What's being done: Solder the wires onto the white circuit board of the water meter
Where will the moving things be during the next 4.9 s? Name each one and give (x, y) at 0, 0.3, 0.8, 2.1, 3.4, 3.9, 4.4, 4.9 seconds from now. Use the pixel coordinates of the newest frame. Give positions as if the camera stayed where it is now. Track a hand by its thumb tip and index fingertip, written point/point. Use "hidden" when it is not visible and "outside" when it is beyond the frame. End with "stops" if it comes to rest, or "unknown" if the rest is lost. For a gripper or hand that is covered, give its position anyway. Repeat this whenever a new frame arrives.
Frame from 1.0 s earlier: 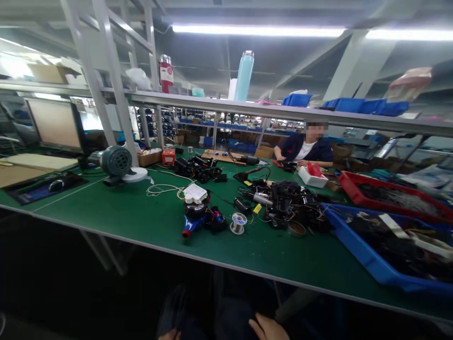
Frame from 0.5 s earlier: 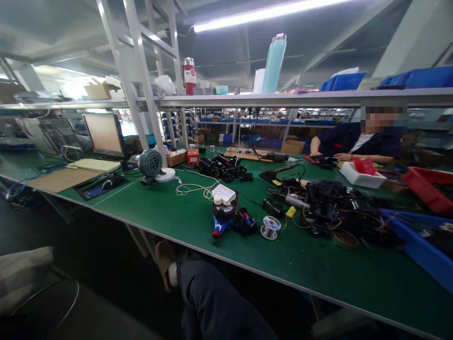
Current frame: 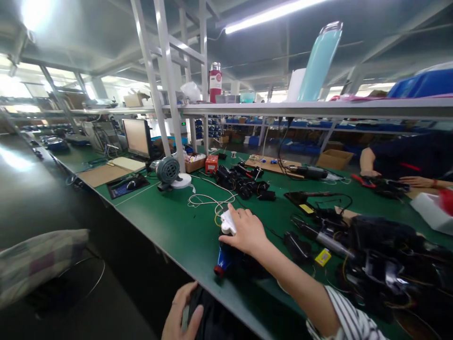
blue and black water meter: (228, 253) (231, 243) (227, 242) (228, 240) (224, 229) stops
white-cased circuit board: (228, 222) (248, 212) (297, 248) (288, 240) (298, 254) (299, 258) (299, 251) (302, 254)
left hand: (195, 307)/(196, 288) (228, 234)/(220, 229) (222, 232)/(223, 234) (243, 231)/(247, 223) (246, 251)/(243, 239) (248, 247)/(245, 234) (265, 250)/(259, 237) (261, 260)/(257, 239)
right hand: (221, 237)/(229, 208) (247, 213)/(247, 199) (311, 240)/(295, 228) (304, 232)/(286, 223) (310, 244)/(292, 229) (309, 246)/(292, 232) (308, 243)/(294, 226) (317, 245)/(298, 227)

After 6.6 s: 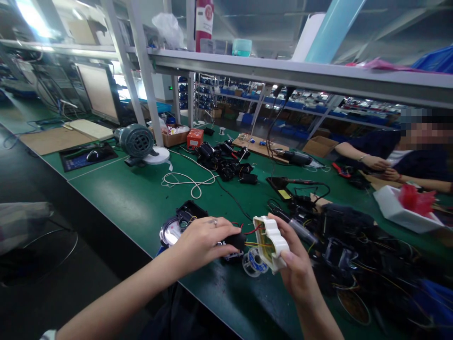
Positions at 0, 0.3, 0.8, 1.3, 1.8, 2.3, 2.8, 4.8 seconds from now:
blue and black water meter: (176, 229) (176, 229) (176, 229) (189, 226) (198, 220) (216, 194) (193, 234) (191, 244)
white-cased circuit board: (270, 242) (274, 244) (232, 225) (221, 230) (258, 200) (279, 186) (267, 237) (254, 266)
solder wire spool: (254, 263) (254, 263) (254, 263) (254, 263) (254, 263) (254, 263) (254, 263) (240, 283)
left hand: (238, 251)/(240, 232) (236, 257)/(242, 222) (223, 230)/(226, 230) (200, 231)/(197, 204) (196, 233)/(198, 198) (210, 206)/(216, 172) (189, 246)/(212, 228) (230, 284)/(226, 280)
right hand: (281, 248)/(271, 217) (279, 245)/(275, 224) (229, 241)/(224, 223) (230, 213)/(227, 215) (253, 188)/(249, 189) (288, 171)/(279, 169) (268, 246)/(261, 242) (256, 284)/(245, 272)

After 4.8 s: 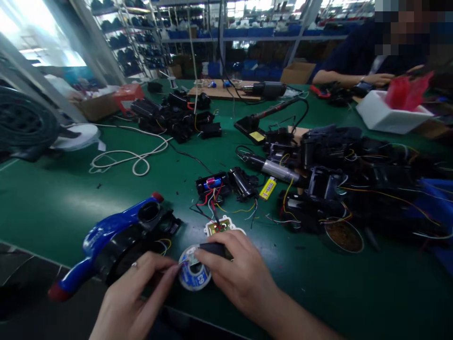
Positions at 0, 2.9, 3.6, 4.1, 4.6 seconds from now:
solder wire spool: (195, 268) (187, 274) stops
black and red soldering iron: (275, 109) hidden (282, 276) stops
left hand: (176, 278)/(176, 272) (179, 264)/(182, 274) (179, 267)/(180, 276) stops

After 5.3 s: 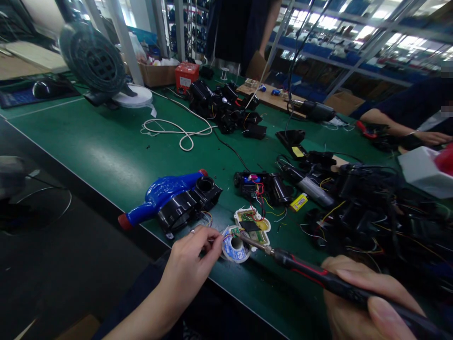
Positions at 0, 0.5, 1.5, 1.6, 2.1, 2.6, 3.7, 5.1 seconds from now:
blue and black water meter: (173, 200) (173, 200) (173, 200) (173, 200) (173, 200) (173, 200) (173, 200) (169, 174)
black and red soldering iron: (326, 278) (324, 277) (332, 279) (328, 278) (326, 278) (328, 280) (350, 249) (370, 234)
left hand: (220, 240)/(221, 245) (221, 243)/(222, 248) (217, 242)/(218, 245) (216, 243)/(218, 245) (211, 241)/(214, 243) (220, 246)/(223, 247) (211, 247)/(215, 248) (183, 180)/(171, 144)
right hand: (374, 299)/(345, 278) (369, 296)/(344, 276) (392, 306)/(352, 281) (384, 303)/(347, 279) (374, 298)/(345, 277) (386, 306)/(350, 282) (438, 301)/(382, 263) (409, 260)/(387, 236)

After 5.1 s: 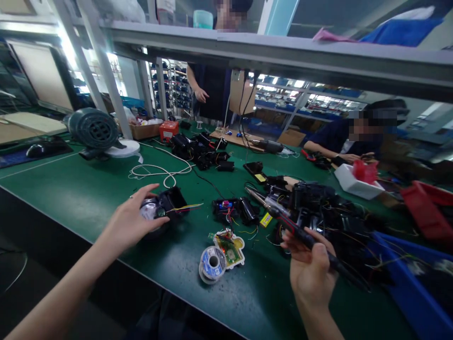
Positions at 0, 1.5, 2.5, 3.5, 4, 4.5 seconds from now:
blue and black water meter: (156, 210) (135, 209) stops
black and red soldering iron: (297, 231) (292, 222) (186, 206) (191, 208) (204, 201) (187, 207)
black plastic cover with wires: hidden (202, 180) hidden (176, 233) (185, 235) (181, 240)
left hand: (167, 214)/(157, 186) (201, 200)/(200, 200) (182, 229)/(190, 227) (157, 241)/(166, 235) (184, 236)/(186, 238) unknown
right hand: (316, 243)/(307, 230) (310, 245)/(306, 229) (186, 233)/(173, 214) (197, 236)/(182, 213) (204, 238)/(195, 212) (180, 244)/(177, 216)

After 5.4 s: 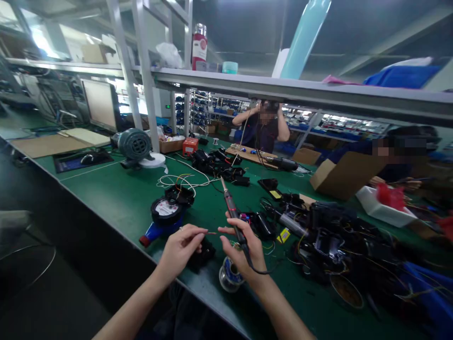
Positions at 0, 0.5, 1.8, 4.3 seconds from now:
black and red soldering iron: (234, 217) (240, 220) (246, 229) hidden
black plastic cover with wires: (202, 254) (199, 234) stops
left hand: (204, 236)/(209, 235) (216, 244)/(221, 243) (218, 246)/(217, 249) (229, 264)/(230, 269)
right hand: (223, 240)/(227, 223) (229, 244)/(235, 229) (246, 250)/(238, 240) unknown

